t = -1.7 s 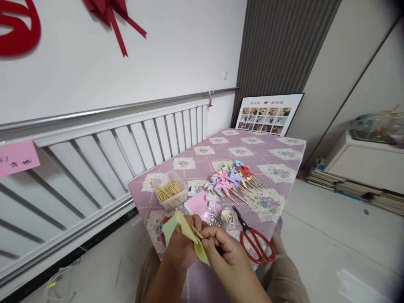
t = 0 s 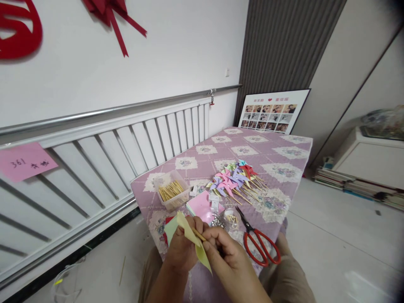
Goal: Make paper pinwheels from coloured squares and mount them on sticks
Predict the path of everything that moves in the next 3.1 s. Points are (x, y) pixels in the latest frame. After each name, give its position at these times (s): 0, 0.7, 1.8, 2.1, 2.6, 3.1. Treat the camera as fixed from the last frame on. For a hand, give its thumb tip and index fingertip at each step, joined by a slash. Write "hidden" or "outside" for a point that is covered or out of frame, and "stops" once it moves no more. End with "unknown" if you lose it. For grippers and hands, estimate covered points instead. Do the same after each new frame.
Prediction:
yellow paper pinwheel: (193, 238) (192, 238) (210, 222) (216, 223) (218, 224) (214, 220)
left hand: (193, 231)/(190, 237) (195, 231)/(190, 237) (208, 221)/(209, 215) (215, 222)/(215, 220) (220, 224)/(215, 220) (214, 220)/(211, 219)
right hand: (204, 240)/(202, 246) (204, 240)/(202, 246) (211, 231)/(213, 240) (217, 230)/(217, 238) (222, 232)/(220, 241) (223, 238)/(220, 240)

